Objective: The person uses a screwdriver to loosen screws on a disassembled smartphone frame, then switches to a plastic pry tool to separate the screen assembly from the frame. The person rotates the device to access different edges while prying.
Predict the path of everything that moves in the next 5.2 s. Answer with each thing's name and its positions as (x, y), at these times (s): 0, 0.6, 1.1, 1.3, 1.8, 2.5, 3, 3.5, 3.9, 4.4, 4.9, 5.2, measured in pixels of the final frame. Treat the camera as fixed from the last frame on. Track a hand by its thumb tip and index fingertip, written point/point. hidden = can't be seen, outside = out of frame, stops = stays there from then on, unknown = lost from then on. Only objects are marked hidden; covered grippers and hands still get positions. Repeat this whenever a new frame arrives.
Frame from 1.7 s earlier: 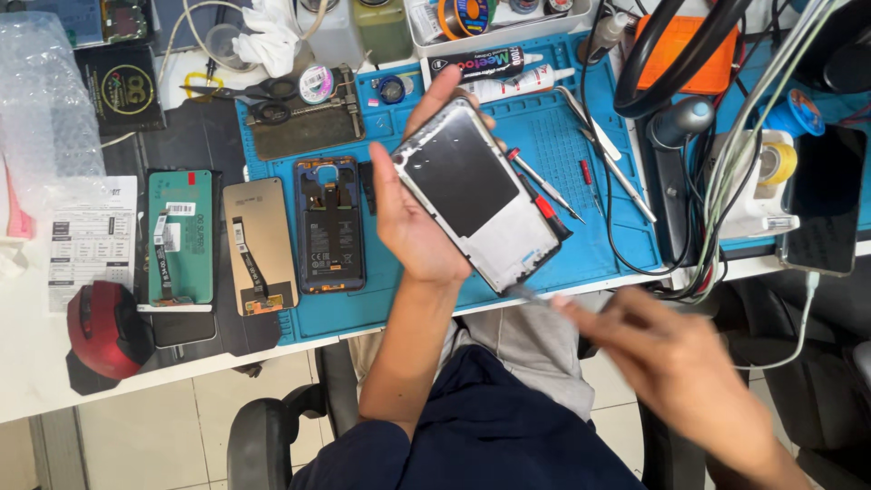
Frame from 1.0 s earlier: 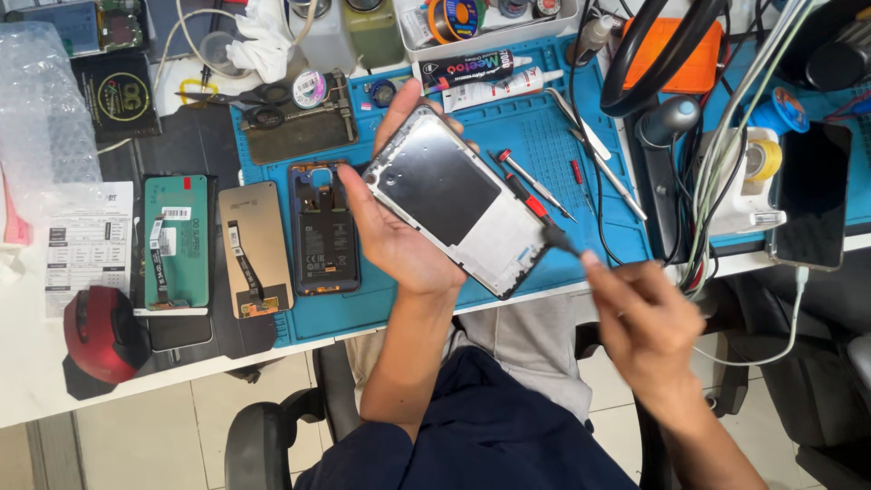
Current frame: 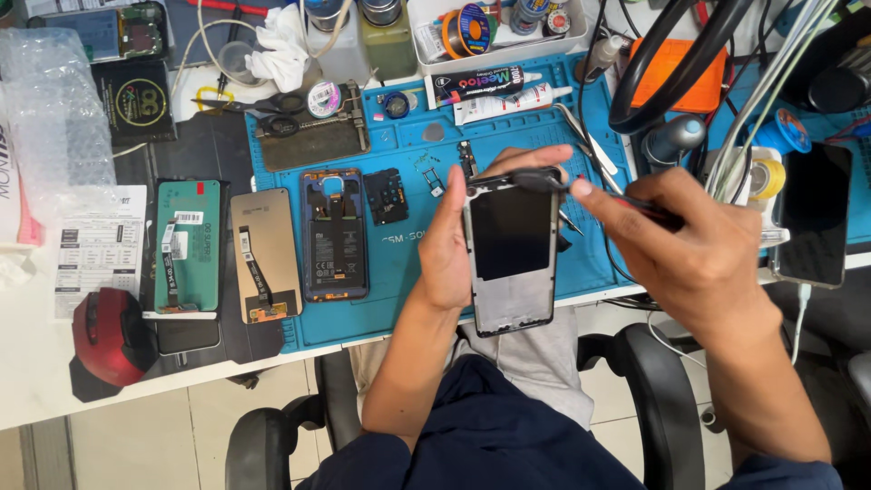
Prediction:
smartphone mid-frame with black and silver plate: (513, 255) (504, 233) (509, 231) (524, 254) (520, 241) (491, 214) (496, 217) (487, 207) (469, 217) (459, 223) (506, 253) (503, 251)
black cleaning brush: (612, 200) (612, 239) (640, 269) (612, 196) (598, 242) (549, 303) (524, 292) (545, 318) (574, 343) (643, 269) (557, 248) (574, 241)
left hand: (445, 160)/(556, 168) (420, 150)/(528, 130) (422, 147)/(530, 127) (452, 161)/(560, 148) (457, 139)/(560, 141) (396, 148)/(482, 105) (398, 146)/(496, 117) (377, 156)/(468, 110) (348, 177)/(432, 116) (342, 170)/(430, 114) (421, 186)/(544, 165) (409, 184)/(537, 156)
right hand: (614, 206)/(584, 181) (617, 256)/(591, 222) (629, 278)/(625, 245) (610, 226)/(593, 192) (604, 261)/(572, 235) (571, 325)/(523, 270) (564, 326)/(511, 271) (573, 349)/(533, 298) (586, 360)/(564, 322) (625, 283)/(617, 258) (553, 254)/(532, 233) (571, 238)/(557, 208)

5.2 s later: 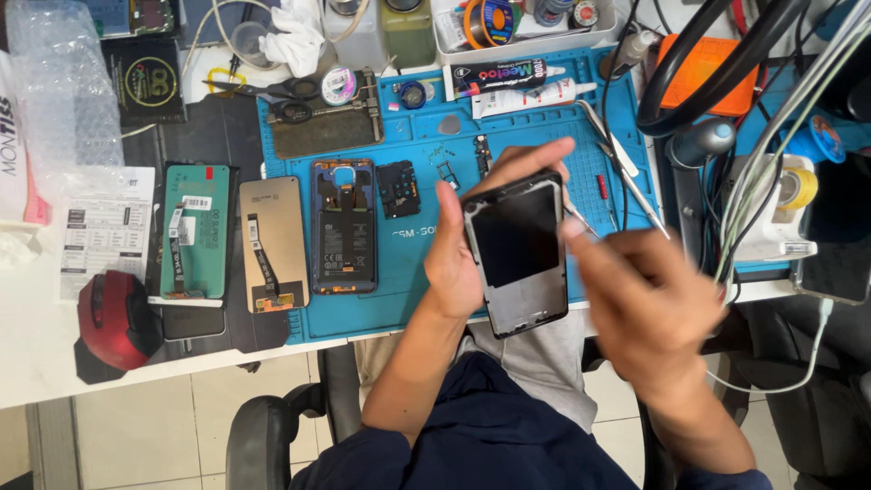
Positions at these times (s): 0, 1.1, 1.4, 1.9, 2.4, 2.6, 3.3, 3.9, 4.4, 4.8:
smartphone mid-frame with black and silver plate: (519, 253) (507, 220) (513, 230) (533, 244) (531, 252) (521, 245) (498, 207) (485, 209) (421, 262) (403, 269)
black cleaning brush: (592, 245) (660, 304) (624, 330) (594, 300) (612, 211) (593, 309) (624, 281) (628, 279) (624, 319) outside
left hand: (426, 180)/(559, 155) (406, 141)/(508, 120) (422, 141)/(520, 127) (477, 131)/(572, 144) (483, 134)/(575, 144) (472, 127)/(564, 138) (396, 130)/(481, 92) (356, 168)/(425, 104) (311, 264)/(352, 193) (310, 305)/(310, 221)
right hand: (588, 241)/(577, 211) (662, 328)/(645, 293) (627, 347)/(604, 316) (604, 314)/(561, 285) (610, 249)/(596, 226) (606, 315)/(585, 300) (598, 308)/(588, 285) (603, 304)/(594, 276) (657, 348)/(583, 270) outside

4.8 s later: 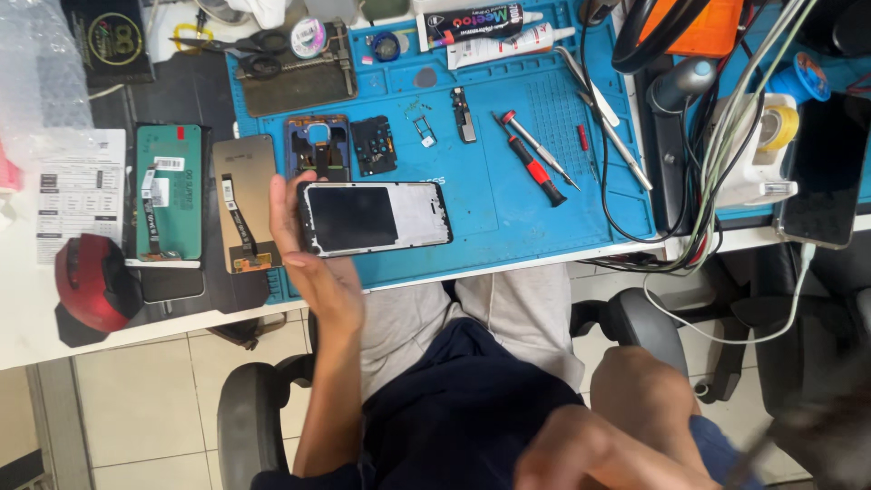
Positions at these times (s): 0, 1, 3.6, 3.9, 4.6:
smartphone mid-frame with black and silver plate: (374, 218) (415, 225) (437, 222) stops
left hand: (286, 261)/(285, 180) (404, 272)/(352, 181) (400, 342)/(309, 203) (415, 279)/(353, 171) (468, 291)/(427, 219)
right hand: outside/(494, 409) outside/(757, 439) unknown

